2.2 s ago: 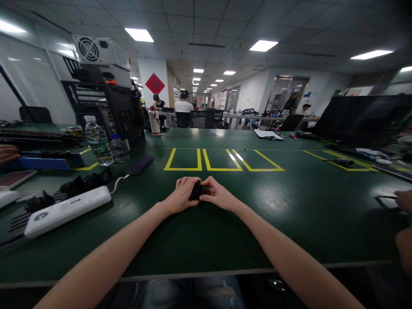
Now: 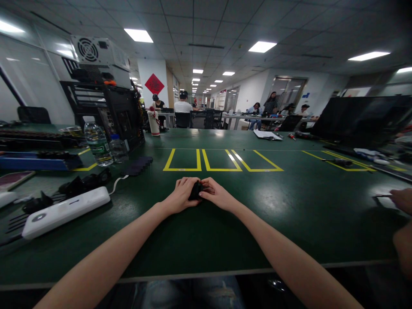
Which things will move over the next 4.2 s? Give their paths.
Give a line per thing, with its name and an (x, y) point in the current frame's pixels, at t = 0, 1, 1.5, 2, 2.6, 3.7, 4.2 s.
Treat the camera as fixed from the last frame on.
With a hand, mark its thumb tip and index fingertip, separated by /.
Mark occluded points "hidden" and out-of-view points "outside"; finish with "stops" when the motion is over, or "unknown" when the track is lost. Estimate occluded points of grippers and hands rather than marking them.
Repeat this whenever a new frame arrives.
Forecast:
small black device: (196, 191) (197, 191) (197, 191) (196, 191) (198, 190) (160, 213) (84, 241)
left hand: (199, 201)/(203, 183) (199, 201)/(203, 183) (199, 201)/(202, 183) (199, 201)/(203, 183) (198, 200)/(202, 182) (163, 224)/(167, 198) unknown
right hand: (201, 195)/(200, 186) (201, 199)/(201, 187) (202, 197)/(201, 186) (202, 194)/(201, 185) (202, 199)/(201, 185) (170, 222)/(162, 200) (86, 255)/(89, 230)

